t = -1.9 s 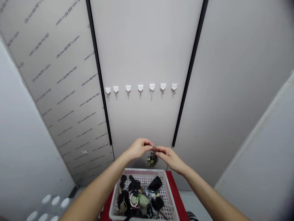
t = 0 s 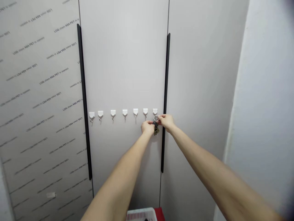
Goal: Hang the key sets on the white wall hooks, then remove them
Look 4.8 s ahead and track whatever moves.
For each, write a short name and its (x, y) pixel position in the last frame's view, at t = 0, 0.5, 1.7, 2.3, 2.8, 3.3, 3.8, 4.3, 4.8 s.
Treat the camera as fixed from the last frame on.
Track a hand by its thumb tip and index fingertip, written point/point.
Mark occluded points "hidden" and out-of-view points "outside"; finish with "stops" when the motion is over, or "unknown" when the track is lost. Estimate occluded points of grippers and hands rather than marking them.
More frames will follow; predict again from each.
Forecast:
black car fob with leather strap: outside outside outside (141, 211) (150, 193) (151, 176) (150, 141) (147, 141) (145, 140)
left hand: (154, 126)/(154, 124) (153, 129)/(152, 127) outside outside/(134, 216) (130, 188)/(131, 192) (142, 150)/(142, 149) (145, 136)/(144, 134) (146, 139)/(146, 137) (144, 149)/(144, 145)
right hand: (157, 117)/(157, 118) (158, 119)/(157, 119) outside (139, 211)/(138, 206) (147, 190)/(147, 183) (144, 154)/(143, 154) (148, 123)/(148, 125) (147, 122)/(147, 125) (144, 126)/(143, 129)

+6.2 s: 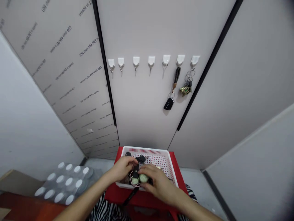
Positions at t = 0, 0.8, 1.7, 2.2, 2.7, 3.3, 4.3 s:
green charm keychain with black strap: (139, 177) (154, 144) (159, 126) (152, 121) (153, 125) (162, 100) (160, 103)
left hand: (132, 167)/(140, 167) (151, 139)/(150, 142) (158, 113)/(157, 114) (153, 110)/(153, 112) (156, 114)/(158, 114) (168, 82)/(168, 89) (160, 94)/(163, 94)
right hand: (144, 183)/(139, 173) (157, 138)/(155, 138) (164, 117)/(160, 116) (165, 114)/(160, 106) (156, 113)/(154, 111) (169, 69)/(169, 74) (164, 80)/(163, 82)

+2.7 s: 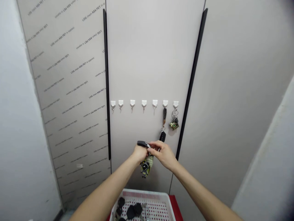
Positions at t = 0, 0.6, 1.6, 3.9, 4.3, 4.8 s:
green charm keychain with black strap: (146, 163) (153, 138) (153, 139) (150, 141) stops
black and brass keys on silver clip: hidden hidden hidden (147, 196) (149, 147) (145, 120)
left hand: (150, 149)/(151, 150) (157, 122)/(158, 127) (153, 129)/(155, 129) (148, 198)/(150, 201) (146, 145)/(148, 142) (145, 122)/(146, 120)
right hand: (150, 150)/(147, 146) (157, 114)/(157, 116) (155, 119)/(154, 119) (148, 199)/(146, 199) (146, 136)/(147, 137) (145, 113)/(145, 113)

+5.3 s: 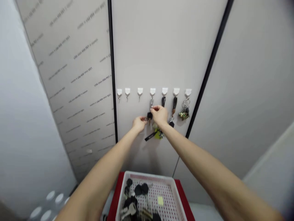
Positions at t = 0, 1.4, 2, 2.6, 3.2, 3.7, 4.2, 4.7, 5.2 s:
splayed black keys on silver clip: (142, 190) (140, 192) (141, 192) (154, 185) (151, 178) (145, 177) (144, 157) (141, 110) (139, 112)
left hand: (147, 123)/(146, 119) (133, 194)/(137, 189) (136, 186)/(139, 183) (145, 199)/(149, 188) (147, 174)/(155, 188) (147, 166)/(149, 169) (147, 146)/(148, 146) (140, 106)/(141, 102) unknown
right hand: (152, 110)/(151, 110) (144, 211)/(141, 206) (148, 208)/(148, 205) (156, 168)/(156, 175) (156, 156)/(154, 163) (153, 161)/(150, 164) (146, 150)/(144, 150) (142, 102)/(140, 104) (139, 104)/(139, 107)

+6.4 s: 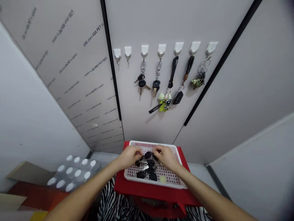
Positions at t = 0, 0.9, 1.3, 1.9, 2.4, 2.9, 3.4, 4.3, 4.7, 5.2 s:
small black key set: (148, 155) (148, 152) (143, 124) (132, 78) (130, 69) (128, 75) stops
small bunch of black-headed keys: hidden hidden hidden hidden hidden hidden (152, 165) (148, 150) (144, 145) (131, 113)
left hand: (140, 156)/(143, 158) (146, 146)/(148, 143) (141, 119)/(142, 115) (128, 74)/(128, 72) (127, 73)/(128, 66) (132, 115)/(134, 110) (149, 169)/(152, 163) (148, 148)/(147, 150) (141, 143)/(141, 143) (129, 111)/(131, 108)
right hand: (154, 151)/(154, 156) (149, 152)/(144, 147) (144, 121)/(143, 122) (130, 66)/(129, 70) (128, 60)/(127, 63) (141, 110)/(139, 110) (157, 168)/(151, 162) (151, 152)/(149, 153) (149, 145)/(148, 147) (133, 105)/(133, 109)

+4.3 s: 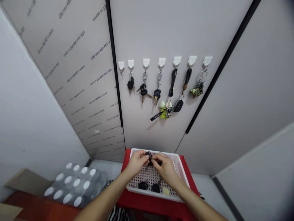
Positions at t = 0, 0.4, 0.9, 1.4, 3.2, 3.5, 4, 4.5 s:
small bunch of black-headed keys: (149, 158) (145, 152) (133, 120) (118, 79) (123, 80) stops
left hand: (149, 156)/(149, 158) (142, 151)/(142, 151) (132, 119)/(133, 116) (115, 75)/(116, 75) unknown
right hand: (152, 160)/(151, 162) (151, 153)/(149, 155) (135, 113)/(135, 117) (121, 71)/(120, 72) unknown

